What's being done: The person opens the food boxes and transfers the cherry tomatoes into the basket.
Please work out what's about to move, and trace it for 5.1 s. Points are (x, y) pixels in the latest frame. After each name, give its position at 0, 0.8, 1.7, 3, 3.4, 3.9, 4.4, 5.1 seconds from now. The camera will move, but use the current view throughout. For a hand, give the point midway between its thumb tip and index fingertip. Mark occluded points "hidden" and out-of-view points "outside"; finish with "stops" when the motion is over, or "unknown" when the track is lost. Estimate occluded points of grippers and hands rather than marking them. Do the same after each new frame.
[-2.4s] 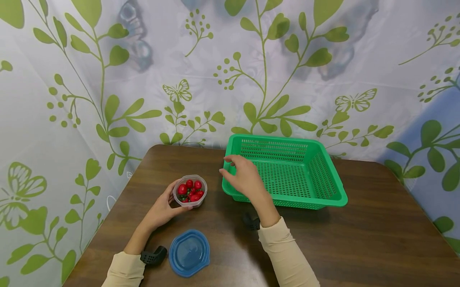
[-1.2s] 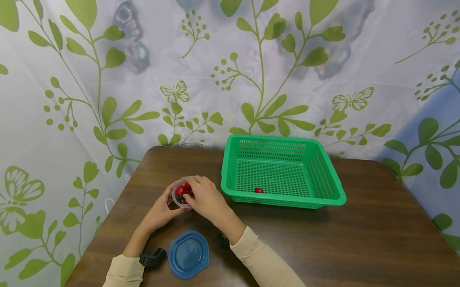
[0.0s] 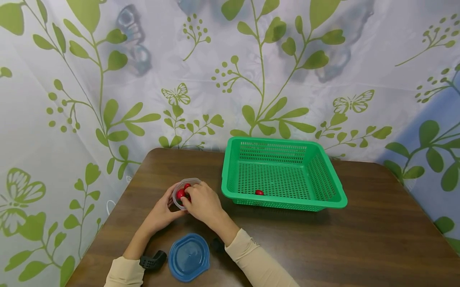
red cherry tomato: (180, 194) (180, 197) (181, 199) (191, 181) (208, 170) (228, 160) (248, 154) (269, 151)
right hand: (186, 197) (186, 199) (185, 200) (193, 183) (210, 172) (230, 163) (252, 155) (274, 151)

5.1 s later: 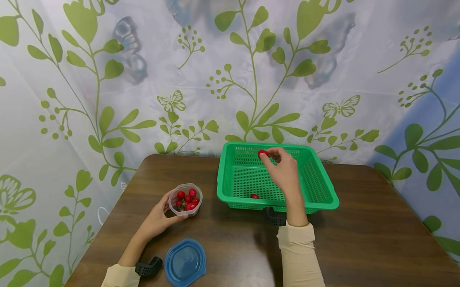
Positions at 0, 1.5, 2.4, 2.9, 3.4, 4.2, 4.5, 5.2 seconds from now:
red cherry tomato: (262, 154) (237, 182) stops
red cherry tomato: (190, 206) (190, 206) (190, 206) (190, 206) (190, 206) hidden hidden (180, 207)
right hand: (267, 154) (251, 158) (220, 172) (202, 184) (192, 194) (192, 205) (192, 208) (188, 209)

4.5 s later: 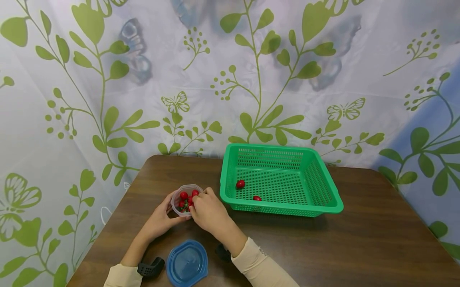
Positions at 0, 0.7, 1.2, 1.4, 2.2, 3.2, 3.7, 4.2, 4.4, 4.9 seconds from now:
red cherry tomato: hidden (183, 208) (182, 207) (182, 206) (180, 201) (196, 181) (191, 207) (191, 207) (191, 207) hidden
right hand: (195, 208) (191, 209) (187, 209) (186, 209) (183, 203) (200, 184) (207, 182) (199, 191) (197, 195) (192, 204)

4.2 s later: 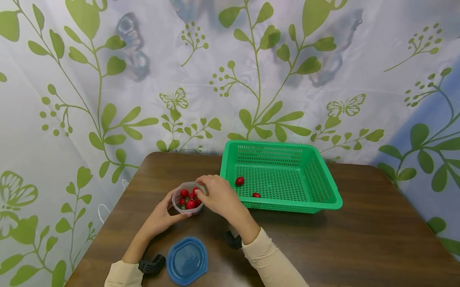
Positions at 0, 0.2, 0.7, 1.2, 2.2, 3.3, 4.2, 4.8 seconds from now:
red cherry tomato: (190, 204) (190, 204) hidden hidden (184, 203) (195, 185) (229, 165) (254, 161)
right hand: (198, 188) (196, 192) (191, 202) (193, 206) (188, 203) (197, 186) (232, 167) (256, 162)

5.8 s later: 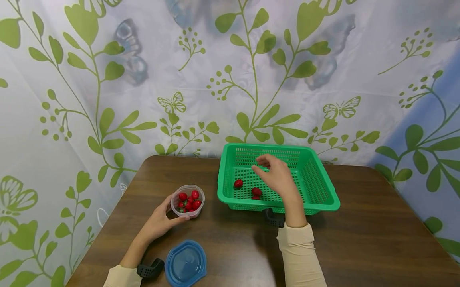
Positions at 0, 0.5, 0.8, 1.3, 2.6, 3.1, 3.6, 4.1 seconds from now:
right hand: (257, 165) (255, 166) (254, 166) (231, 172) (188, 195) (188, 198) (185, 202) (183, 205)

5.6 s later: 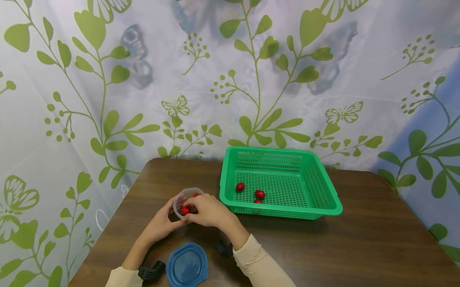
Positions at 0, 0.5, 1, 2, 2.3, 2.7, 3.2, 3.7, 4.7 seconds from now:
red cherry tomato: (185, 210) (184, 207) (194, 197) (234, 175) (248, 171) (262, 169) (247, 199) (247, 199) hidden
right hand: (186, 215) (185, 210) (195, 200) (234, 179) (248, 174) (263, 171) (264, 171) (257, 172) (225, 179)

